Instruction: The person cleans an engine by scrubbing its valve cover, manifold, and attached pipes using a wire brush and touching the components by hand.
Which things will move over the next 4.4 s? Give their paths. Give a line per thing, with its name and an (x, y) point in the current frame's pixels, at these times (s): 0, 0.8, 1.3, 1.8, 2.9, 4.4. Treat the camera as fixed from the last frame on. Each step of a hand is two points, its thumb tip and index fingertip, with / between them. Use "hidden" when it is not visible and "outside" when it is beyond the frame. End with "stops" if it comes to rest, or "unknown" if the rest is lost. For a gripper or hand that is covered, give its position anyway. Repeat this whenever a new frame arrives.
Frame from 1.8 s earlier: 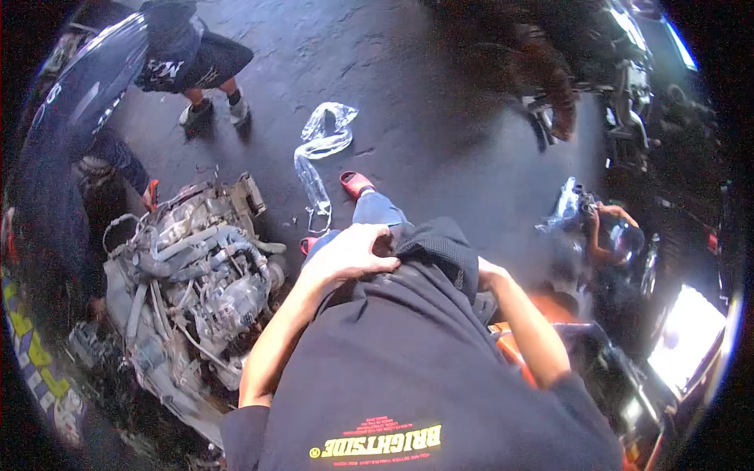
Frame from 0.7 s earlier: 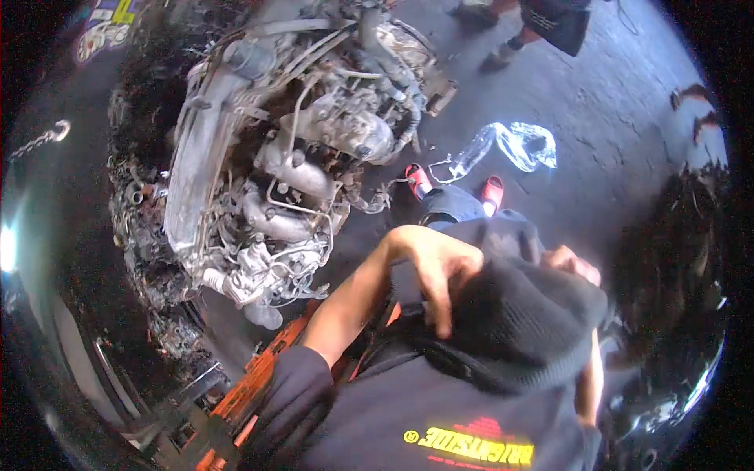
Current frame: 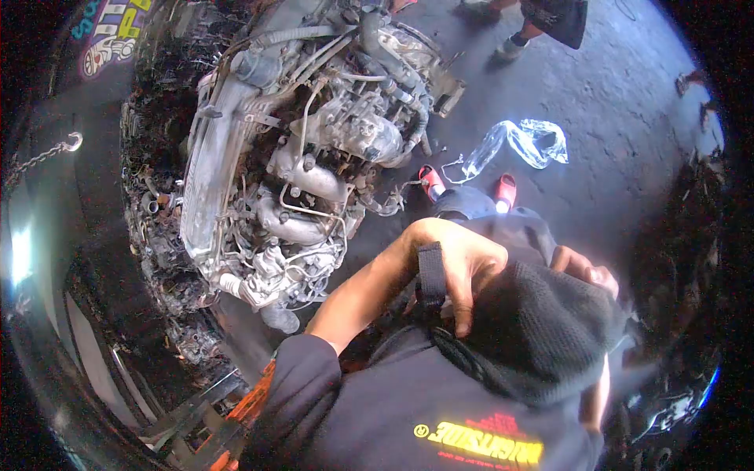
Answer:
long-handled wire brush: hidden hidden hidden hidden (297, 95) (273, 62)
left hand: (449, 332)/(461, 323) (437, 189)/(442, 192) (411, 197)/(417, 198) (337, 172)/(345, 173) (286, 130)/(300, 122) (236, 133)/(239, 131)
right hand: (594, 268)/(551, 288) (556, 232)/(545, 227) (514, 215)/(509, 200) (469, 206)/(465, 202) (335, 142)/(346, 138) (271, 97)/(285, 67)

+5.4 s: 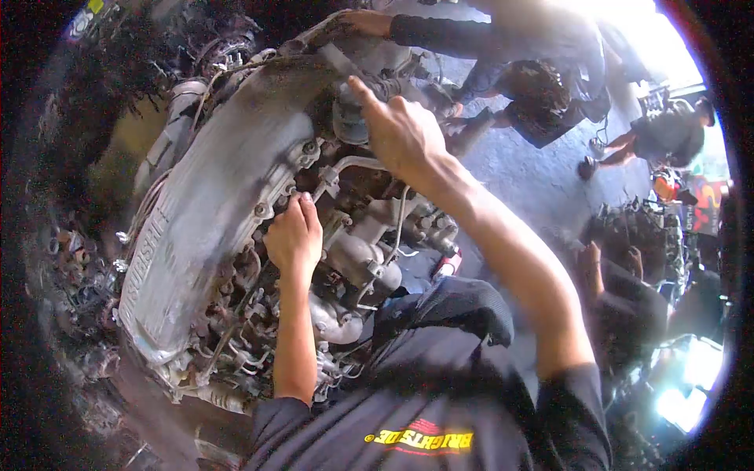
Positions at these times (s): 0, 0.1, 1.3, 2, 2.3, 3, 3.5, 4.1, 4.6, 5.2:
long-handled wire brush: (351, 80) (341, 99) (455, 217) (463, 243) (461, 260) (461, 345) (466, 333) (500, 296) (476, 283) (441, 323)
left hand: (306, 197)/(301, 205) (306, 196)/(302, 203) (318, 223)/(302, 211) (411, 374)/(408, 369) (400, 384)/(398, 380) (397, 406)/(398, 415) (427, 416)/(433, 409) (453, 382)/(458, 376) (437, 366)/(434, 365) (389, 397)/(387, 394)
right hand: (382, 131)/(360, 88) (383, 154)/(357, 113) (485, 237)/(483, 242) (486, 256)/(484, 258) (478, 278)/(474, 273) (466, 356)/(476, 352) (472, 352)/(474, 348) (505, 318)/(500, 313) (491, 293)/(485, 289) (472, 327)/(465, 319)

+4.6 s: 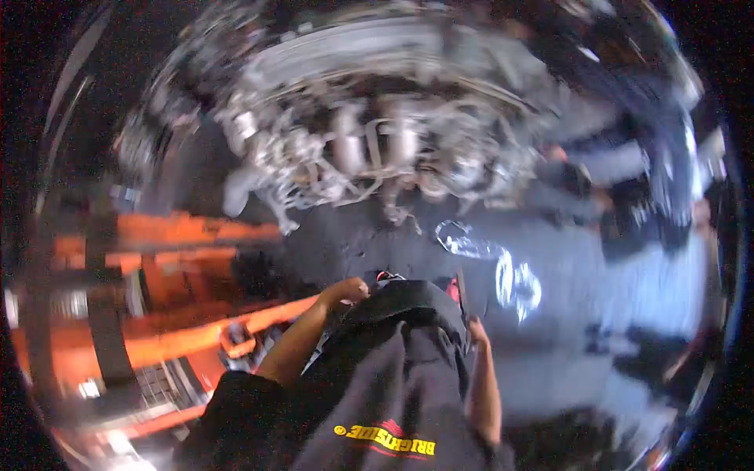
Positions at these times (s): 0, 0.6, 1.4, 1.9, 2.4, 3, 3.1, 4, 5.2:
long-handled wire brush: (463, 300) (406, 278) (331, 235) (319, 167) (347, 68) (317, 57) (317, 62) (341, 60) (376, 49)
left hand: (364, 295)/(364, 295) (310, 281)/(312, 284) (276, 245)/(279, 245) (219, 160)/(222, 159) (252, 133)/(249, 131) (245, 120)/(247, 126) stops
right hand: (465, 320)/(464, 314) (423, 303)/(425, 295) (334, 251)/(333, 238) (330, 177)/(325, 165) (361, 86)/(357, 70) (322, 60)/(324, 56) (323, 63)/(325, 60) (340, 58)/(344, 56) (385, 46)/(390, 45)

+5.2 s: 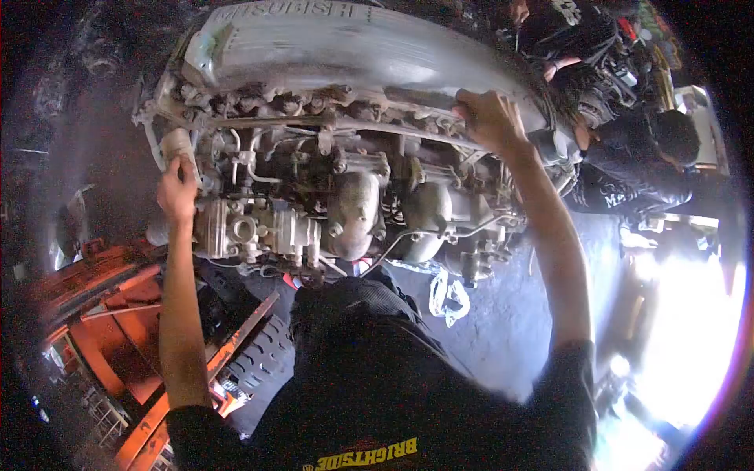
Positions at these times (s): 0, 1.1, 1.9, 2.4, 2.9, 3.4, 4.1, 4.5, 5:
long-handled wire brush: (441, 101) (477, 104) (496, 115) (505, 129) (479, 107) (486, 101) (497, 75) (501, 77) (476, 81)
right hand: (459, 109)/(464, 107) (488, 109)/(496, 106) (516, 130)/(523, 137) (513, 135)/(527, 139) (507, 118)/(510, 114) (514, 95)/(522, 89) (511, 67)/(517, 49) (510, 54)/(509, 42) (493, 62)/(485, 38)

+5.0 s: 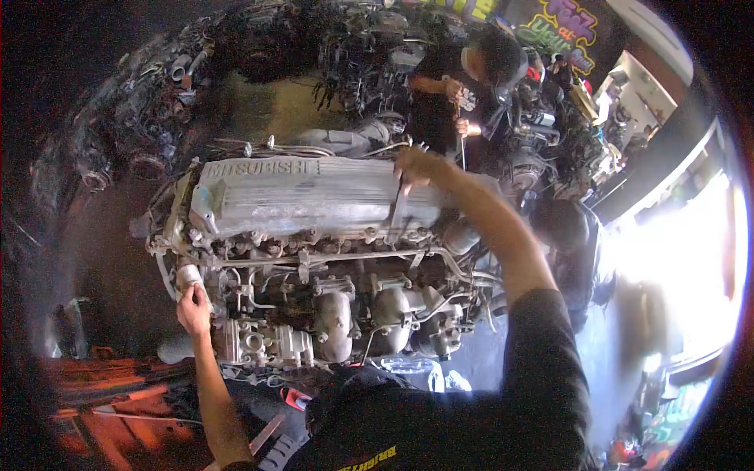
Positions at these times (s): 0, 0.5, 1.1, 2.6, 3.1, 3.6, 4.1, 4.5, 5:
long-handled wire brush: (401, 203) (410, 202) (389, 198) hidden (328, 209) (367, 216) (371, 202) (367, 194) (284, 191)
right hand: (409, 183)/(400, 166) (411, 195)/(406, 180) (396, 190)/(387, 174) unknown

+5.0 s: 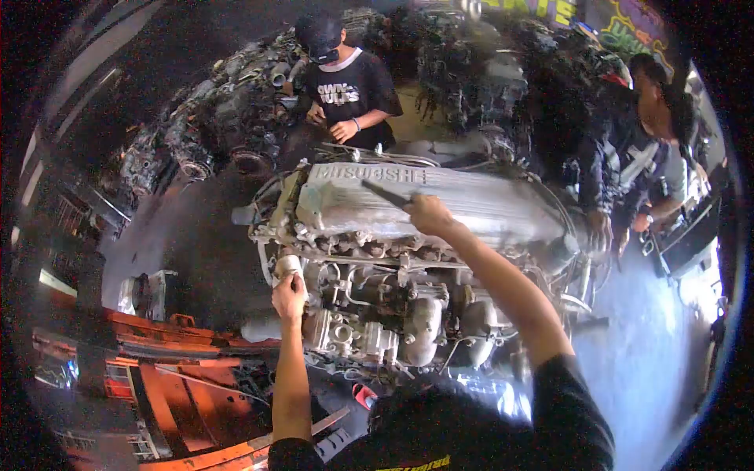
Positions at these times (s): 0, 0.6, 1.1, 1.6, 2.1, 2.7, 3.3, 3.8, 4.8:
long-handled wire brush: (391, 197) (365, 203) (352, 200) (367, 203) (378, 188) (326, 185) (399, 186) (430, 198) (463, 201)
right hand: (402, 213)/(408, 202) (380, 232)/(374, 209) (366, 227)/(359, 196) (368, 231)/(370, 202) (380, 211)/(377, 187) (331, 211)/(333, 185) (397, 211)/(396, 183) (425, 220)/(421, 194) (467, 220)/(462, 195)

